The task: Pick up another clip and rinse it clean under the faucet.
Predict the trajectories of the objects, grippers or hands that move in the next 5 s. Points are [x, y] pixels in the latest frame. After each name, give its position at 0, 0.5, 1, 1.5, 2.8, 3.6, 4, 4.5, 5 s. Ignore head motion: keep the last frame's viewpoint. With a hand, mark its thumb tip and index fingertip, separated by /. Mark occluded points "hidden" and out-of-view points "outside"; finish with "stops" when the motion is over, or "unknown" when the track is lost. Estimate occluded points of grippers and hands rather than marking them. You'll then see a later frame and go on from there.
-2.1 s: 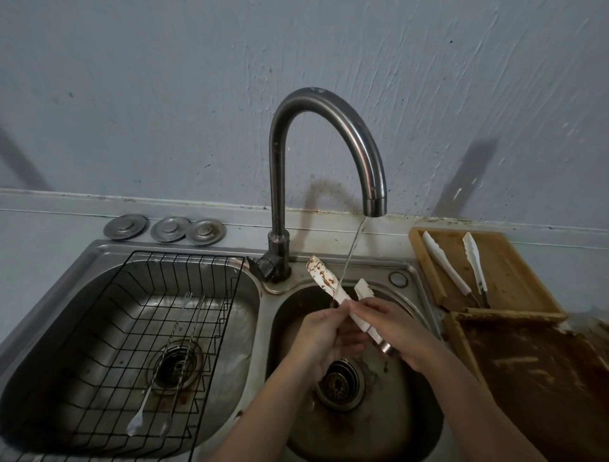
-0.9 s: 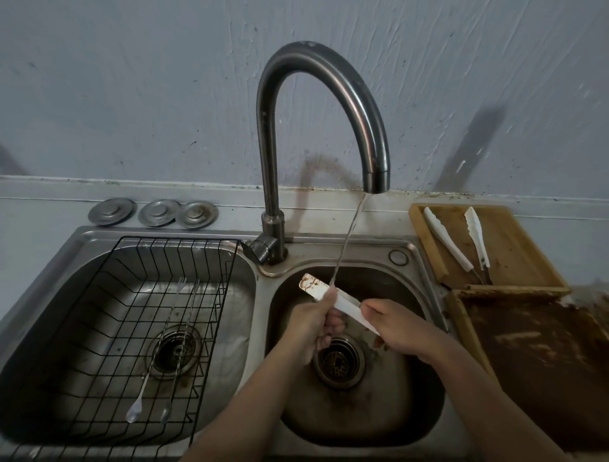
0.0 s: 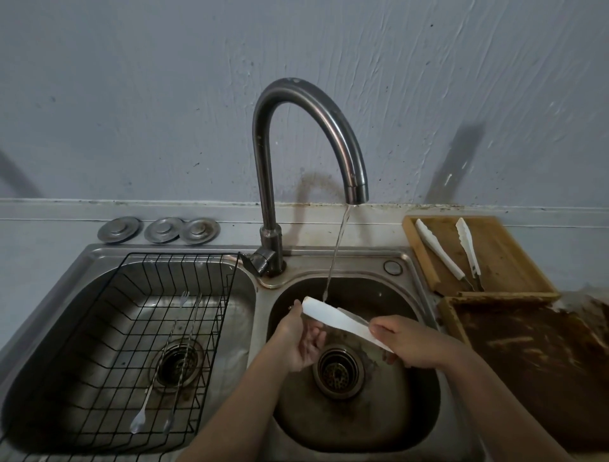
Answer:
white kitchen tongs: [347, 323] [349, 327] [361, 304] [371, 304] [368, 294] [369, 300] [355, 293] [346, 279] [355, 288]
left hand: [300, 299]/[318, 328] [300, 297]/[318, 323] [312, 288]/[321, 294] [348, 304]/[346, 307] [326, 289]/[327, 278] [334, 309]/[323, 289] [304, 257]/[317, 257] [347, 277]/[347, 280] [355, 310]/[355, 306]
right hand: [367, 323]/[372, 344] [371, 328]/[382, 349] [368, 323]/[371, 325] [377, 333]/[375, 321] [375, 308]/[380, 276] [380, 312]/[390, 270] [363, 309]/[370, 288] [364, 288]/[350, 322] [384, 279]/[365, 312]

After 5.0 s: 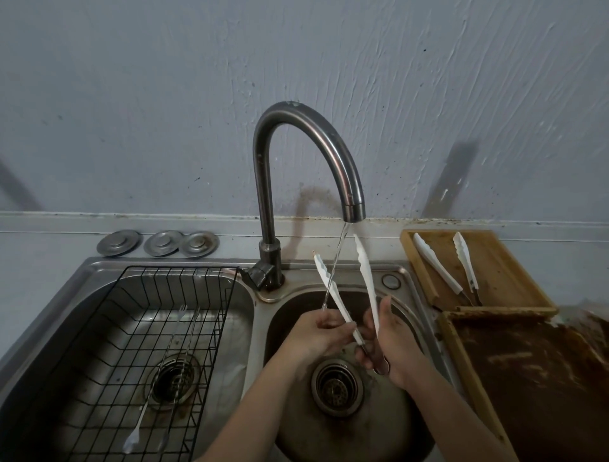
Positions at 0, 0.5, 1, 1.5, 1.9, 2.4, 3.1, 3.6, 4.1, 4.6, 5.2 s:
white kitchen tongs: [354, 303] [342, 306] [334, 312] [337, 326] [328, 332] [337, 343] [349, 350] [359, 340] [372, 315] [359, 312] [339, 325]
left hand: [354, 326]/[354, 321] [350, 310]/[342, 322] [340, 307]/[353, 332] [348, 336]/[357, 343] [332, 317]/[337, 330] [306, 314]/[315, 326] [316, 320]/[334, 349] [315, 316]/[318, 327] [323, 292]/[333, 291] [329, 282]/[326, 285] [310, 293]/[315, 293]
right hand: [382, 294]/[364, 327] [353, 315]/[351, 330] [343, 324]/[338, 344] [355, 331]/[347, 350] [342, 320]/[327, 346] [351, 338]/[360, 368] [366, 356]/[383, 381] [374, 364]/[381, 362] [380, 340]/[387, 309] [367, 325]/[372, 303] [348, 336]/[350, 317]

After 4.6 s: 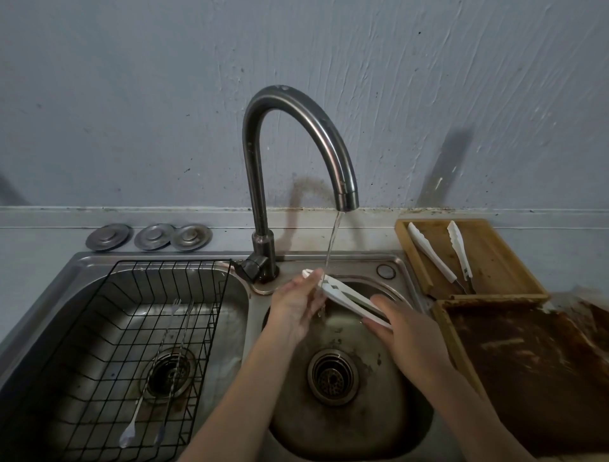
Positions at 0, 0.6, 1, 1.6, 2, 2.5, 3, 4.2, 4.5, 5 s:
white kitchen tongs: [354, 302] [334, 315] [332, 304] [314, 297] [318, 300] [319, 296] [320, 320] [319, 335] [318, 333] [328, 346]
left hand: [323, 273]/[321, 276] [304, 284]/[310, 284] [319, 276]/[320, 268] [290, 295]/[305, 292] [306, 315]/[315, 310] [312, 280]/[318, 285] [273, 275]/[247, 299] [254, 269]/[238, 258] [255, 270]/[237, 258] [275, 301]/[235, 266]
right hand: [362, 315]/[367, 293] [343, 326]/[345, 308] [352, 315]/[352, 328] [332, 263]/[333, 267] [308, 257]/[319, 264] [321, 290]/[330, 309] [318, 309]/[309, 322] [325, 333]/[327, 331] [324, 318]/[325, 322] [326, 331]/[342, 350]

